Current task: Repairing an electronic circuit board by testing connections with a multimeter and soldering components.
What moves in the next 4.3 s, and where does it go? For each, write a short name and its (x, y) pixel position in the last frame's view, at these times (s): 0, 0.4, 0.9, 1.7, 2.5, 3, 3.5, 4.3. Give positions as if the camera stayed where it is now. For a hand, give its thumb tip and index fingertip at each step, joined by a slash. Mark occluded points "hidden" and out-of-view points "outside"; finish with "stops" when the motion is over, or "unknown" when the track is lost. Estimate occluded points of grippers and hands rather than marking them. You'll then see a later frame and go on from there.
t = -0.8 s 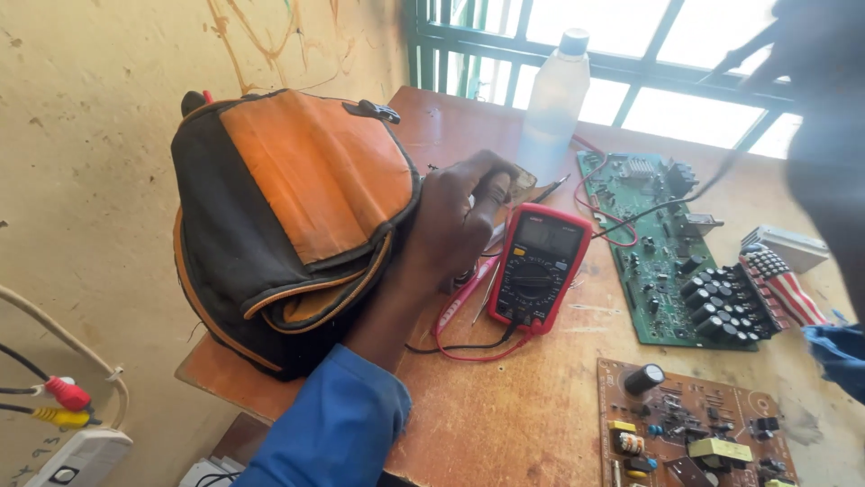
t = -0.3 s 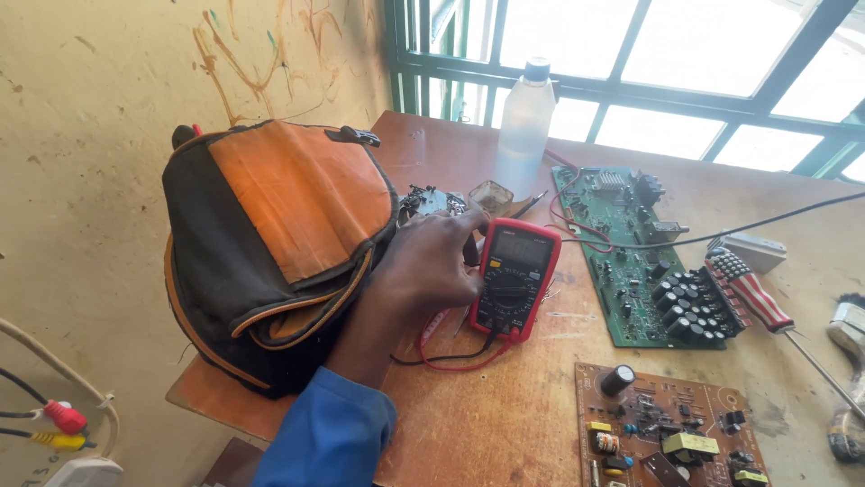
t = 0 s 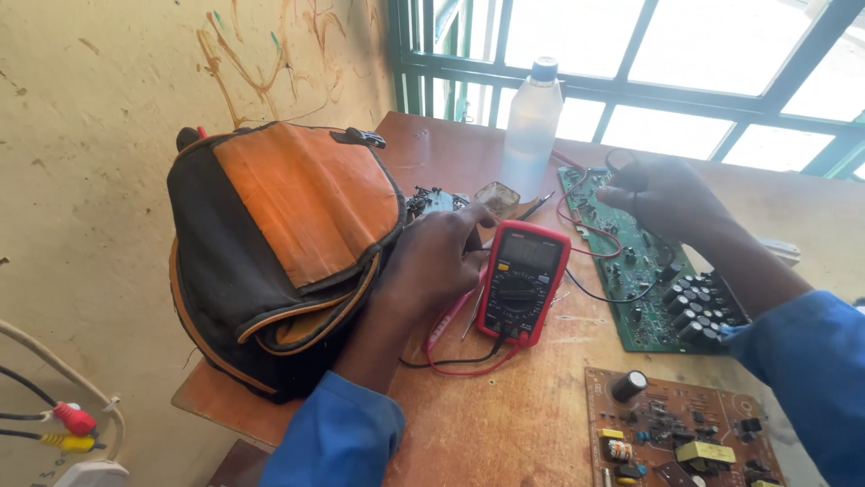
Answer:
red multimeter probe with lead: (568, 161) (566, 157) (564, 153) hidden (552, 314) (545, 360) (683, 325) (703, 358)
black multimeter probe with lead: hidden hidden hidden hidden outside (839, 300) (822, 329) (787, 375)
left hand: (483, 257)/(495, 226) (470, 196)/(477, 161) (468, 207)/(469, 166) (531, 214)/(508, 151) (575, 281)/(605, 255) (559, 349)/(545, 409) (688, 331)/(689, 349) (719, 388)/(699, 384)
right hand: (600, 189)/(611, 207) (582, 174)/(580, 170) (582, 184)/(590, 178) unknown

